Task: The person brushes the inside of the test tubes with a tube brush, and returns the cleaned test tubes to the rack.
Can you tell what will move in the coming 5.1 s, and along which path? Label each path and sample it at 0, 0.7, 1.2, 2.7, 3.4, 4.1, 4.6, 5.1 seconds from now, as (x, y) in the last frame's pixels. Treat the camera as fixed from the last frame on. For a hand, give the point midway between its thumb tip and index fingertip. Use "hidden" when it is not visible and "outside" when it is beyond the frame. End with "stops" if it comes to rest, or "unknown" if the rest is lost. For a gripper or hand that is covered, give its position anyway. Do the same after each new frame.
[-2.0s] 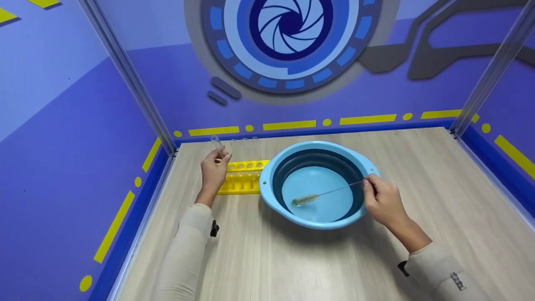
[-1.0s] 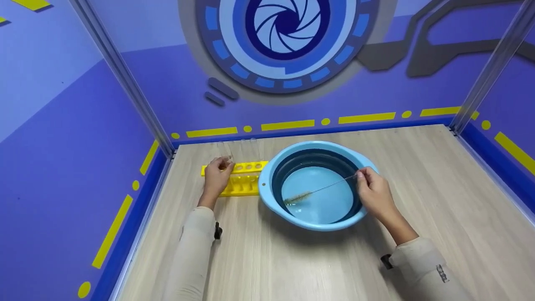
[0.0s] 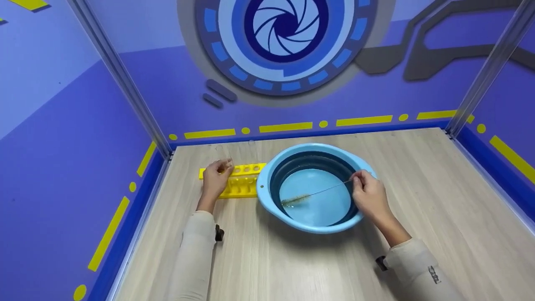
wire-handled tube brush: (318, 192) (317, 192) (318, 193) (333, 200) (341, 190) (333, 188) (334, 184) (342, 185)
clear glass test tube: (226, 165) (226, 164) (226, 165) (231, 160) (225, 145) (228, 170) (220, 163) (235, 174)
left hand: (235, 167) (236, 167) (236, 166) (239, 151) (223, 136) (235, 158) (225, 153) (249, 167)
right hand: (354, 181) (354, 182) (355, 182) (374, 197) (377, 194) (370, 194) (366, 192) (378, 194)

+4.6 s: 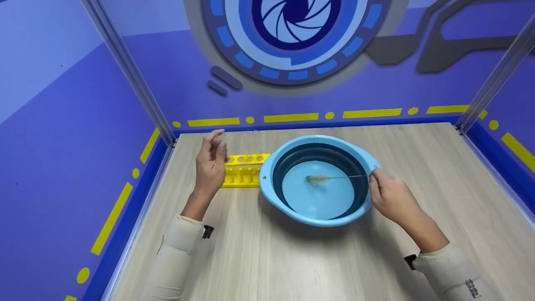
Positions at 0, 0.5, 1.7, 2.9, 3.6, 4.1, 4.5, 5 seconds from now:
wire-handled tube brush: (339, 177) (347, 179) (351, 179) (348, 164) (346, 168) (346, 169) (347, 170) (350, 172)
clear glass test tube: (223, 152) (239, 163) (263, 173) (270, 167) stops
left hand: (229, 142) (253, 157) (284, 171) (289, 167) (290, 168) (290, 168) (289, 169) (294, 172)
right hand: (371, 186) (384, 189) (395, 192) (404, 181) (403, 183) (404, 182) stops

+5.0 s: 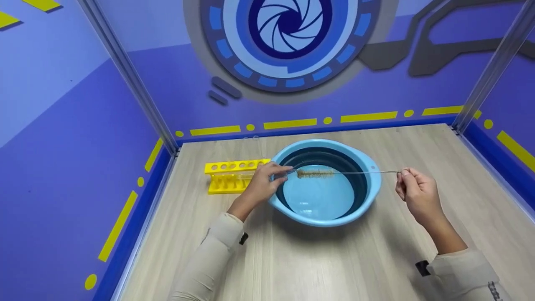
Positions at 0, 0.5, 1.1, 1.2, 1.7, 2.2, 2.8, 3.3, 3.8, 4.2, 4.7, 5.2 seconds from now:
wire-handled tube brush: (348, 173) (343, 175) (332, 174) (329, 173) (310, 176) (304, 175) (302, 175) (303, 175) (301, 182) (299, 182) (301, 179) (299, 177)
clear glass test tube: (267, 173) (270, 176) (274, 174) (275, 174) (294, 176) (292, 175) (291, 174) (290, 174) (288, 180) (288, 179) (288, 176) (286, 175)
left hand: (293, 175) (299, 178) (304, 176) (306, 175) (324, 179) (323, 178) (323, 179) (322, 180) (319, 190) (318, 186) stops
right hand: (403, 180) (397, 181) (380, 183) (378, 182) (350, 185) (345, 187) (347, 188) (347, 189) (349, 192) (345, 198) (348, 195) (349, 195)

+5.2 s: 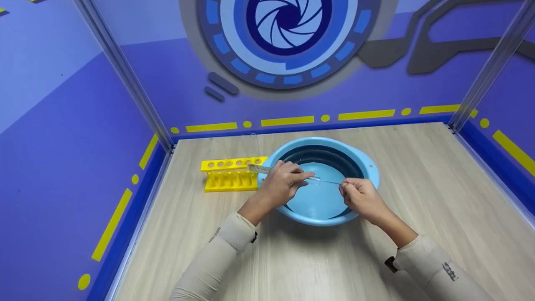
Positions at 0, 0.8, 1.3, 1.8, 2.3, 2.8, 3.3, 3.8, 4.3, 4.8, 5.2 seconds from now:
wire-handled tube brush: (297, 176) (293, 181) (291, 184) (292, 183) (302, 184) (318, 188) (319, 182) (319, 177) (322, 182) (324, 180) (328, 182)
clear glass test tube: (283, 173) (280, 178) (276, 181) (270, 177) (263, 175) (257, 176) (259, 175) (259, 175) (262, 176) stops
left hand: (315, 182) (309, 187) (304, 191) (298, 186) (292, 184) (284, 181) (287, 180) (287, 177) (289, 181) stops
right hand: (347, 194) (341, 203) (343, 207) (346, 205) (356, 206) (368, 211) (368, 198) (368, 189) (370, 197) (375, 192) (377, 190)

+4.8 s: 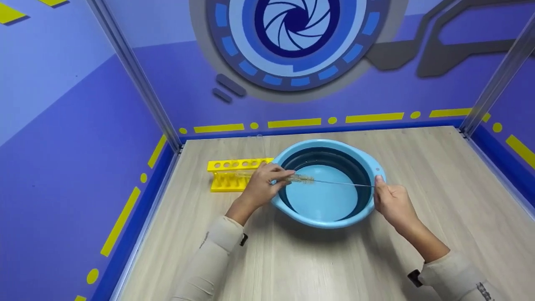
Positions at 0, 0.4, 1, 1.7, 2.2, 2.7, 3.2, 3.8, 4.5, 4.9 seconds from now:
wire-handled tube brush: (329, 182) (334, 184) (341, 186) (346, 182) (349, 183) (353, 180) (351, 182) (355, 184) (323, 185) (314, 183)
clear glass test tube: (268, 176) (270, 177) (271, 179) (271, 178) (272, 177) (273, 178) (271, 177) (277, 176) (291, 179) (296, 180)
left hand: (296, 179) (297, 180) (301, 187) (301, 182) (302, 180) (302, 184) (301, 183) (310, 179) (322, 186) (329, 188)
right hand: (381, 195) (383, 194) (396, 201) (401, 195) (404, 192) (407, 193) (408, 193) (412, 193) (373, 198) (362, 200)

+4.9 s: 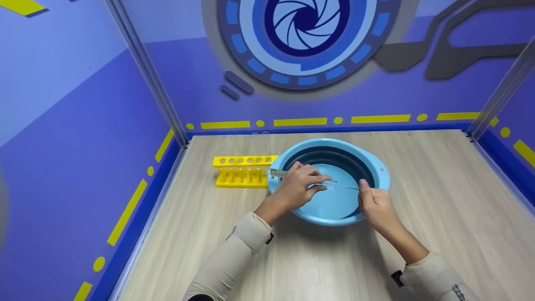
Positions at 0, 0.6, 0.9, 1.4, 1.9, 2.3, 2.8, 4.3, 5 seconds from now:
wire-handled tube brush: (318, 181) (312, 184) (307, 185) (309, 191) (310, 187) (308, 182) (322, 185) (345, 186) (348, 189)
clear glass test tube: (301, 177) (302, 180) (298, 182) (301, 187) (299, 184) (295, 179) (287, 178) (276, 182) (274, 183)
left hand: (333, 186) (335, 190) (333, 191) (335, 200) (333, 191) (327, 187) (320, 186) (306, 193) (302, 189)
right hand: (365, 200) (356, 207) (350, 205) (351, 213) (355, 204) (358, 197) (373, 202) (397, 200) (405, 197)

